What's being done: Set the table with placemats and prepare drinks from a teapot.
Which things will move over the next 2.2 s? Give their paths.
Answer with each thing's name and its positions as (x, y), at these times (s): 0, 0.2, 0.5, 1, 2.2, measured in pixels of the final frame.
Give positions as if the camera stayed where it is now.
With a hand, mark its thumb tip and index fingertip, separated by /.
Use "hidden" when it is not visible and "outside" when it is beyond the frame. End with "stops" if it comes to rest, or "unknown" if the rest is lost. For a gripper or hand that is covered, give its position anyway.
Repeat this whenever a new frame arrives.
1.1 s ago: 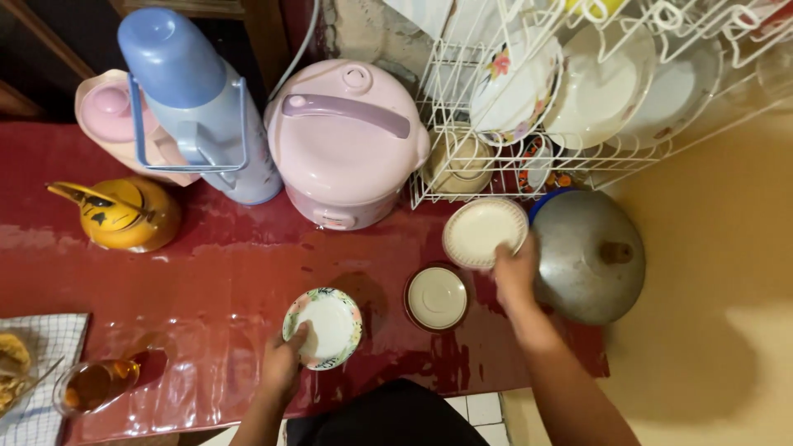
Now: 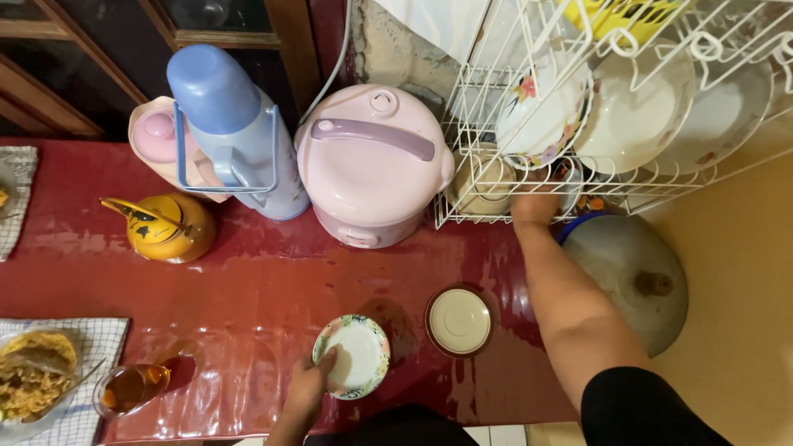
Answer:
cream saucer with brown rim: (458, 321) (458, 321) (458, 321) (456, 311) (541, 183)
right hand: (527, 172)/(529, 172) (508, 187)/(515, 170) (490, 258)/(503, 245) (478, 314)/(482, 305) (535, 183)/(538, 179)

